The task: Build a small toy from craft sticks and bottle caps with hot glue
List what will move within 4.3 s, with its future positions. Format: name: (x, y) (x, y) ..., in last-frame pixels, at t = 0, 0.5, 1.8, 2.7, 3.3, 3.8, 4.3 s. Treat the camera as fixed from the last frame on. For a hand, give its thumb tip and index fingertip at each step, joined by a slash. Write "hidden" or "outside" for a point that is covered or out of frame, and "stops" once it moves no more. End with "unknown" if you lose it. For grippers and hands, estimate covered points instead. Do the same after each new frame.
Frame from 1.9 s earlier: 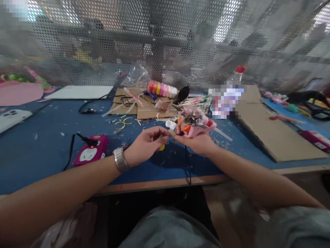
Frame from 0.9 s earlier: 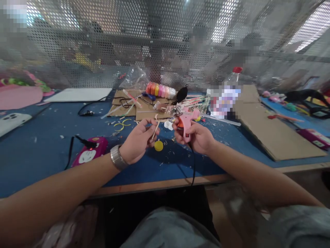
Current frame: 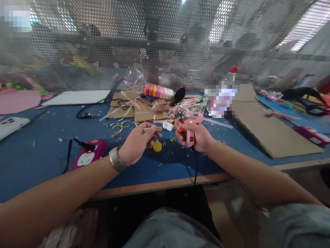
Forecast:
pink hot glue gun: (190, 125) (184, 131) (189, 124) (184, 128) stops
glued craft stick bundle: (153, 130) (160, 141) (153, 145) (163, 153) (168, 154) (168, 158) (167, 150)
glued craft stick bundle: hidden hidden (167, 138) (166, 147) (171, 147) (166, 151) (168, 146)
left hand: (161, 125)/(155, 131) (172, 143)/(163, 142) (157, 125)/(163, 132) (170, 154)/(169, 132) (171, 147)/(170, 133) (173, 143)/(169, 137) (174, 147)/(169, 143)
right hand: (181, 126)/(181, 129) (167, 145)/(174, 137) (171, 132)/(177, 129) (168, 140)/(172, 138) (172, 141)/(175, 134) (169, 142)/(172, 137) (169, 140)/(173, 136)

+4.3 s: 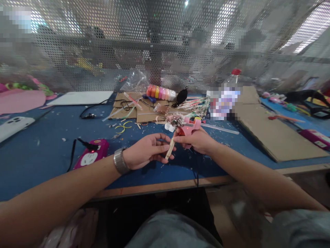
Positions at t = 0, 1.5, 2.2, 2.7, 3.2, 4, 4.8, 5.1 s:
pink hot glue gun: (187, 128) (187, 128) (188, 127) (187, 127) (189, 126) (191, 124) stops
glued craft stick bundle: (169, 151) (170, 149) (169, 149) (168, 147) (167, 140) (164, 136) (159, 127) (158, 127)
glued craft stick bundle: (171, 147) (171, 146) (171, 145) (171, 145) (171, 144) (174, 137) (172, 134) (173, 132)
left hand: (177, 148)/(171, 144) (176, 150)/(169, 143) (177, 149)/(170, 141) (175, 146)/(168, 139) (171, 141)/(167, 132) (170, 140)/(165, 135) (166, 134)/(163, 127) (166, 134)/(162, 129)
right hand: (171, 141)/(175, 137) (170, 141)/(174, 136) (171, 139)/(175, 136) (171, 140)/(175, 136) (171, 138)/(177, 133) (176, 130)/(180, 127) (176, 132)/(181, 128) (177, 130)/(182, 126)

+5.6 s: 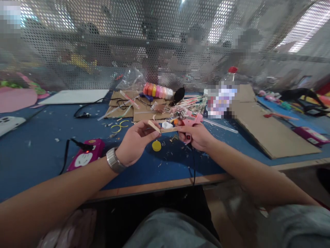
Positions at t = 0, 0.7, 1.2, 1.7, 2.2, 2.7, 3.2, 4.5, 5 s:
glued craft stick bundle: (154, 127) (159, 133) (154, 127) (152, 129) (155, 127) (146, 128) (145, 126) (152, 134) (151, 132)
left hand: (163, 133)/(158, 130) (162, 135)/(160, 127) (161, 127)/(157, 132) (161, 128)/(159, 129) (165, 132)/(160, 131) (163, 130)/(162, 127) (160, 127)/(161, 127) (162, 136)/(163, 131) (163, 136)/(162, 130)
right hand: (174, 129)/(178, 126) (178, 125)/(183, 121) (179, 125)/(182, 121) (177, 127)/(182, 123) (174, 129)/(179, 126) (175, 129)/(179, 127) (174, 130)/(179, 127) (175, 130)/(180, 127) (174, 132)/(178, 130)

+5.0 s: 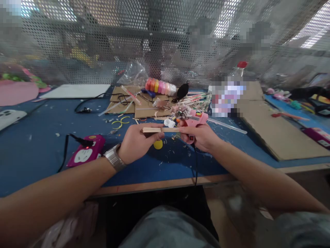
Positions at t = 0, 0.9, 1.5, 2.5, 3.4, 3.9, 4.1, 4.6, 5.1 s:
pink hot glue gun: (193, 121) (192, 122) (191, 122) (193, 123) (195, 121) (192, 123) (192, 123) (194, 122) (188, 126)
glued craft stick bundle: (152, 130) (164, 128) (163, 124) (172, 131) (176, 129) (175, 134) (174, 135) (176, 131) (173, 138)
glued craft stick bundle: (171, 130) (173, 131) (170, 131) (176, 153) (167, 146) (160, 150) (163, 155) (167, 152) (169, 145)
left hand: (165, 133)/(164, 127) (166, 133)/(168, 134) (168, 133)/(169, 127) (176, 145)/(176, 143) (172, 138)/(164, 134) (169, 147)/(169, 143) (174, 150)/(172, 141) (176, 151)/(168, 141) (172, 140)/(164, 130)
right hand: (176, 130)/(180, 128) (176, 132)/(181, 127) (175, 133)/(181, 128) (175, 134)/(179, 128) (174, 130)/(182, 125) (173, 134)/(180, 129) (173, 135)/(179, 130) (174, 131)/(181, 127) (170, 141)/(175, 135)

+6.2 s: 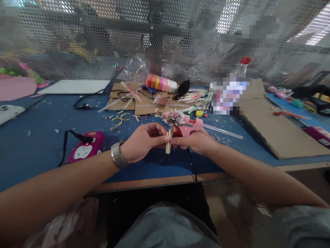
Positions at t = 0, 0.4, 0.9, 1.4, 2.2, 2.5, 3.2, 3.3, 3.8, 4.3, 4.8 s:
pink hot glue gun: (187, 127) (187, 128) (188, 125) (192, 122) (189, 124) (188, 125) (189, 126) (189, 126) (192, 124) stops
glued craft stick bundle: (170, 139) (171, 141) (172, 139) (177, 136) (177, 141) (177, 142) (178, 145) (178, 145) (177, 143) (172, 131) (173, 128)
glued craft stick bundle: (168, 144) (169, 145) (170, 143) (168, 141) (166, 135) (167, 137) (167, 140) (167, 140) (167, 138) (166, 136) (165, 135)
left hand: (174, 139)/(164, 135) (175, 141)/(166, 137) (175, 141)/(167, 138) (174, 141)/(169, 136) (172, 138)/(172, 134) (174, 142)/(172, 136) (175, 144)/(173, 138) (175, 145)/(173, 139) (175, 142)/(172, 137) (168, 128)/(164, 124) (167, 127)/(163, 123)
right hand: (165, 145)/(172, 138) (168, 145)/(172, 134) (170, 144)/(174, 134) (174, 133)/(178, 128) (172, 138)/(177, 132) (171, 140)/(175, 135) (172, 145)/(175, 137) (172, 144)/(176, 138) (174, 132)/(176, 134) (177, 126)/(179, 125) (176, 128)/(179, 129)

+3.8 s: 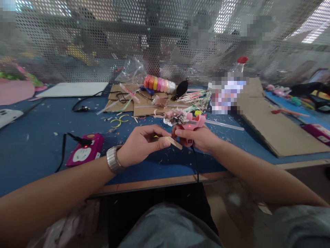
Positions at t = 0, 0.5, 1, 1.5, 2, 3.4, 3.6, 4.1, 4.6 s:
pink hot glue gun: (190, 124) (191, 121) (192, 122) (196, 121) (197, 120) (196, 130) (196, 131) (194, 121) (192, 124)
glued craft stick bundle: (175, 143) (170, 132) (171, 129) (174, 127) (176, 131) (174, 153) (174, 154) (161, 126) (158, 124)
glued craft stick bundle: (166, 138) (165, 137) (163, 136) (172, 138) (175, 146) (182, 176) (182, 178) (180, 141) (171, 132)
left hand: (173, 143)/(170, 138) (166, 129)/(162, 125) (165, 128)/(161, 124) (170, 135)/(165, 133) (175, 143)/(168, 142) (178, 172)/(178, 169) (177, 173)/(179, 170) (173, 143)/(169, 140) (171, 137)/(166, 134)
right hand: (172, 133)/(174, 134) (175, 126)/(178, 125) (175, 128)/(178, 129) (186, 119)/(183, 125) (186, 122)/(187, 127) (172, 146)/(180, 143) (174, 147)/(179, 144) (178, 123)/(175, 128) (170, 135)/(178, 134)

